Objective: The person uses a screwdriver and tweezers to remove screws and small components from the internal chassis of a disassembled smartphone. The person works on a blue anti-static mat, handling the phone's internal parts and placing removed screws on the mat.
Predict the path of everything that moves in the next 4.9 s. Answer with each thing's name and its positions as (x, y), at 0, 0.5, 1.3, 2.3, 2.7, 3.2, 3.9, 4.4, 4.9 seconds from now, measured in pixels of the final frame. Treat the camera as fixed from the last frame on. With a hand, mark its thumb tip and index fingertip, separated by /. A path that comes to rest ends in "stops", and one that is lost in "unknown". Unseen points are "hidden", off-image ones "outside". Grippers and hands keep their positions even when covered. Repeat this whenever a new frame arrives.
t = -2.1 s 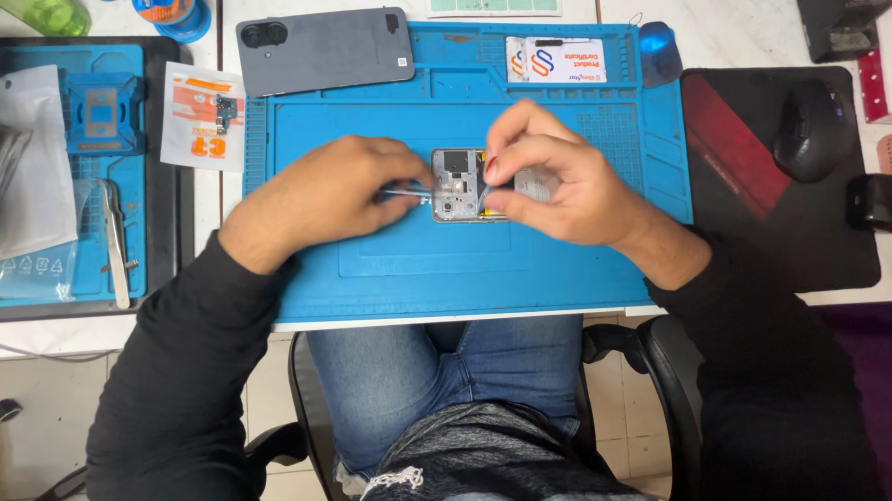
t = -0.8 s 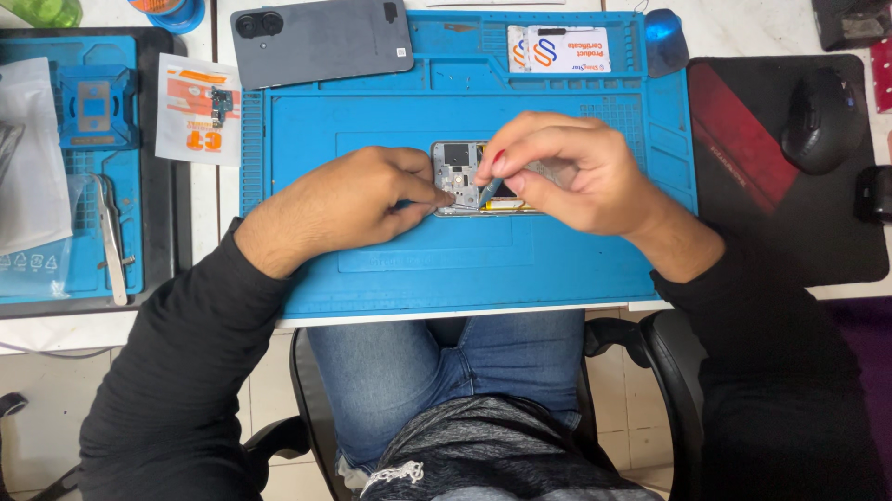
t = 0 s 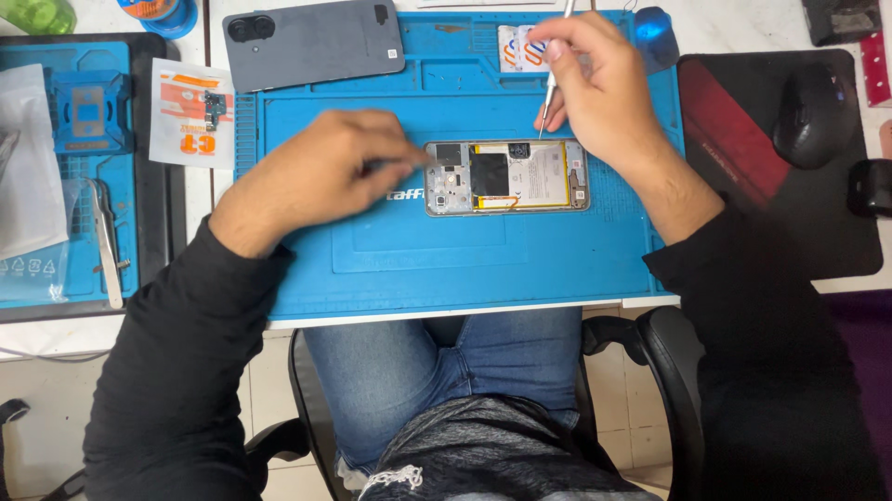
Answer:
silver precision screwdriver with red cap: (556, 67) (556, 84) (608, 65) (600, 28) outside outside (480, 10) (470, 20) (471, 13)
fine-tipped metal tweezers: (376, 166) (374, 125) (351, 74) (378, 60) (389, 59) (399, 57) (409, 45) stops
left hand: (405, 175)/(424, 161) (393, 130)/(407, 110) (364, 79)/(367, 55) (386, 70)/(390, 46) (396, 66)/(400, 44) (405, 66)/(408, 44) (414, 54)/(419, 31) stops
right hand: (548, 46)/(535, 32) (544, 44)/(524, 45) (593, 92)/(595, 84) (590, 58)/(602, 48) (493, 15)/(501, 6) (515, 22)/outside (475, 36)/outside (469, 32)/outside (468, 32)/outside

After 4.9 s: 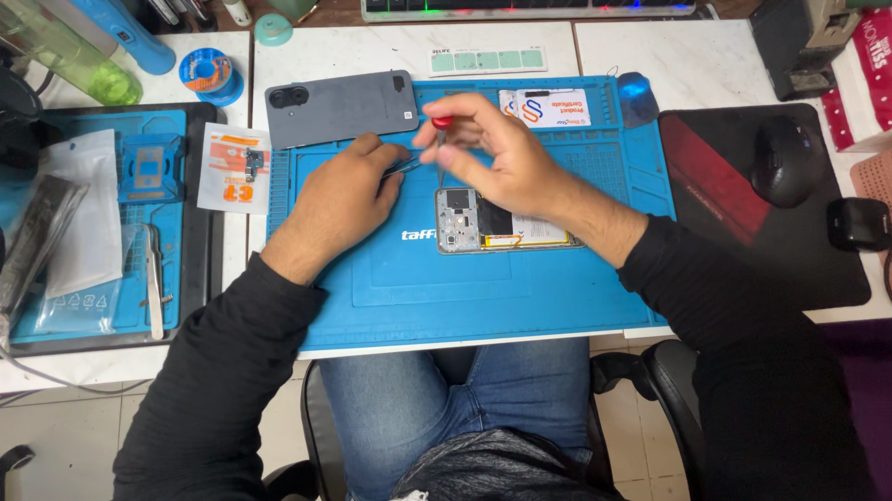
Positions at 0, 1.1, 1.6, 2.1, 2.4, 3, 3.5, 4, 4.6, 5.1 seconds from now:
silver precision screwdriver with red cap: (442, 149) (448, 142) (449, 147) (454, 149) (455, 148) (449, 155) (449, 152) (453, 152) (454, 154) (464, 130)
fine-tipped metal tweezers: (396, 168) (399, 165) (400, 166) (397, 170) (397, 172) (390, 186) (398, 192) stops
left hand: (398, 179)/(405, 156) (403, 177)/(409, 153) (403, 176)/(409, 154) (404, 181)/(410, 160) (404, 182)/(410, 162) (402, 195)/(414, 177) (400, 198)/(419, 186) (406, 198)/(424, 187) (406, 199)/(419, 189) (409, 198)/(415, 189)
right hand: (441, 162)/(432, 120) (444, 160)/(433, 105) (455, 150)/(440, 112) (448, 150)/(437, 113) (448, 150)/(437, 114) (444, 151)/(430, 116) (450, 142)/(434, 109) (461, 142)/(443, 117) (464, 142)/(450, 121) (465, 149)/(470, 74)

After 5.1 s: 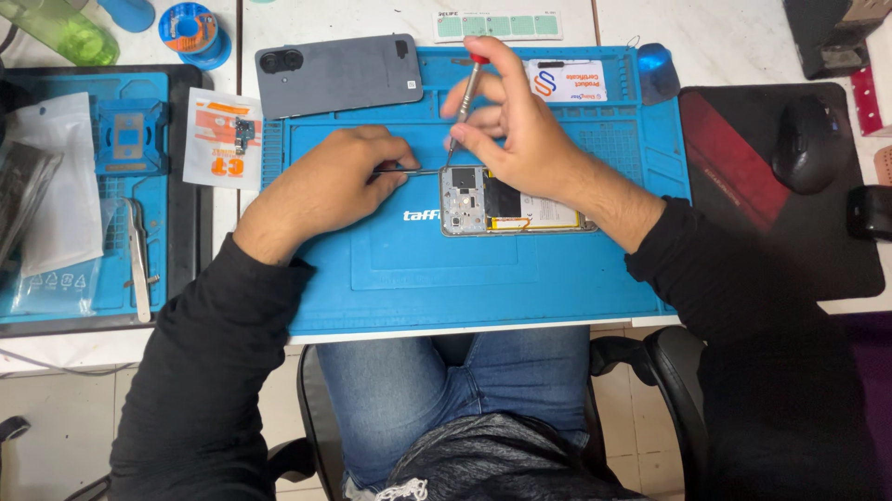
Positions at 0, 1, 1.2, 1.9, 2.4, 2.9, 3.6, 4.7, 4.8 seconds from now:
silver precision screwdriver with red cap: (464, 107) (464, 121) (463, 122) (466, 123) (494, 89) (562, 64) (537, 75) (451, 140) (453, 142)
fine-tipped metal tweezers: (392, 171) (394, 172) (395, 172) (402, 176) (403, 173) (420, 105) (403, 115) (388, 164) (389, 164)
left hand: (404, 179)/(411, 168) (402, 180)/(413, 170) (402, 182)/(415, 171) (403, 186)/(417, 176) (403, 179)/(414, 168) (419, 116)/(443, 92) (394, 127)/(410, 95) (383, 173)/(388, 155) (381, 175)/(388, 157)
right hand: (464, 128)/(472, 45) (463, 140)/(468, 60) (461, 142)/(463, 62) (467, 141)/(470, 65) (493, 102)/(533, 23) (551, 66)/outside (527, 84)/(586, 1) (436, 180)/(441, 107) (432, 170)/(436, 110)

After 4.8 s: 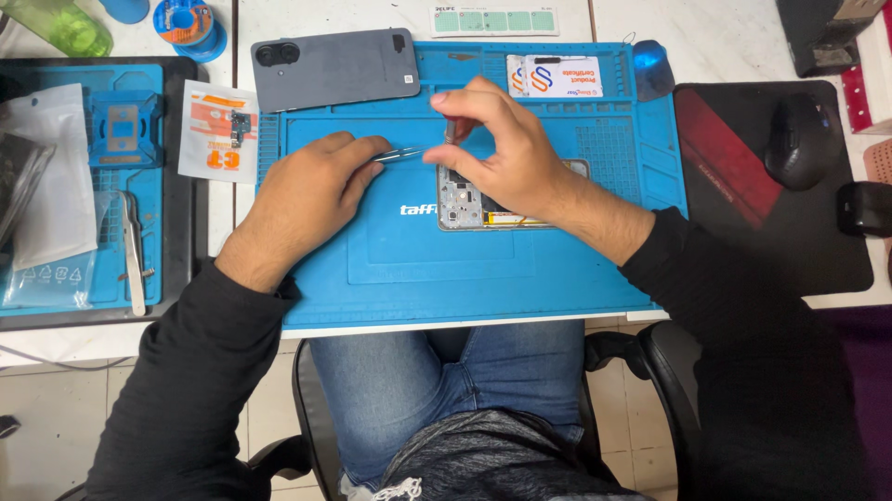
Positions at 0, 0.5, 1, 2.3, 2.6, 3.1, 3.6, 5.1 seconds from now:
fine-tipped metal tweezers: (386, 156) (385, 162) (384, 163) (383, 165) (382, 165) (382, 167) (381, 167) (391, 177)
left hand: (378, 168)/(385, 149) (381, 172)/(388, 151) (381, 173)/(388, 153) (379, 175)/(385, 155) (379, 176)/(385, 156) (378, 177)/(384, 159) (377, 177)/(383, 160) (383, 188)/(396, 173)
right hand: (430, 162)/(435, 100) (442, 155)/(449, 104) (461, 141)/(452, 97) (457, 144)/(450, 97) (454, 145)/(445, 99) (457, 138)/(442, 96) (456, 139)/(446, 104) (450, 132)/(465, 58)

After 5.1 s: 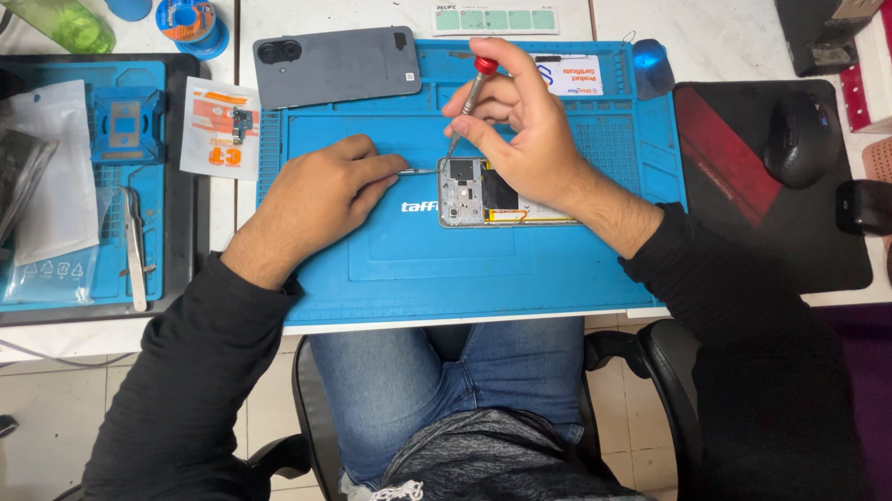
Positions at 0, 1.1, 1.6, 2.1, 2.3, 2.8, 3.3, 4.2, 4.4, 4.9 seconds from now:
silver precision screwdriver with red cap: (467, 111) (561, 66) (461, 146) (456, 145) (448, 146) (440, 160) (449, 153) (434, 168) (432, 165) (433, 175)
fine-tipped metal tweezers: (399, 171) (414, 91) (388, 143) (393, 143) (393, 143) (389, 144) (389, 145) (385, 152) stops
left hand: (391, 182)/(404, 167) (406, 97)/(412, 81) (390, 152)/(395, 132) (394, 154)/(399, 135) (393, 154)/(398, 135) (391, 154)/(394, 135) (391, 154)/(392, 138) (387, 163)/(391, 143) stops
right hand: (459, 125)/(475, 51) (551, 64)/outside (456, 156)/(467, 84) (452, 158)/(455, 87) (444, 168)/(438, 104) (441, 174)/(425, 136) (446, 169)/(439, 128) (431, 181)/(410, 150) (436, 176)/(412, 145) (424, 183)/(410, 156)

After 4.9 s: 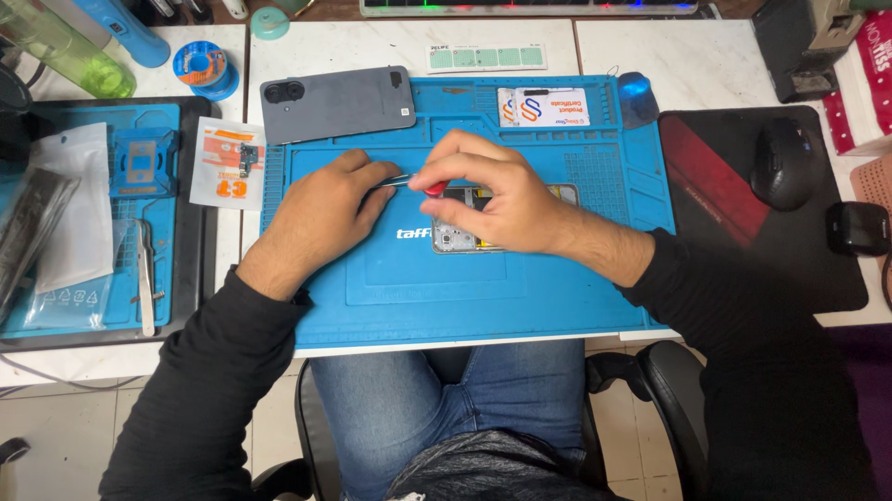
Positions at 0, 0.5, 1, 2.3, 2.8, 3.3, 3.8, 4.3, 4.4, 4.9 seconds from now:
silver precision screwdriver with red cap: (436, 202) (435, 201) (435, 199) (445, 198) (444, 198) (463, 177) (558, 120) (517, 174) (498, 192) (458, 210)
fine-tipped metal tweezers: (389, 182) (389, 183) (386, 188) (387, 230) (390, 230) (389, 227) (418, 158) (418, 160) (411, 171) (411, 176)
left hand: (391, 193)/(396, 173) (389, 194)/(394, 176) (386, 199)/(393, 180) (391, 239)/(400, 225) (391, 240)/(400, 228) (388, 237)/(398, 223) (411, 162)/(412, 155) (412, 167)/(417, 145) (406, 177)/(411, 159) (407, 186)/(408, 168)
right hand: (428, 210)/(413, 184) (430, 210)/(415, 183) (434, 208)/(417, 181) (445, 200)/(439, 164) (443, 202)/(434, 165) (463, 180)/(458, 135) (564, 101)/(582, 60) (513, 179)/(544, 115) (495, 202)/(518, 138) (455, 223)/(456, 166)

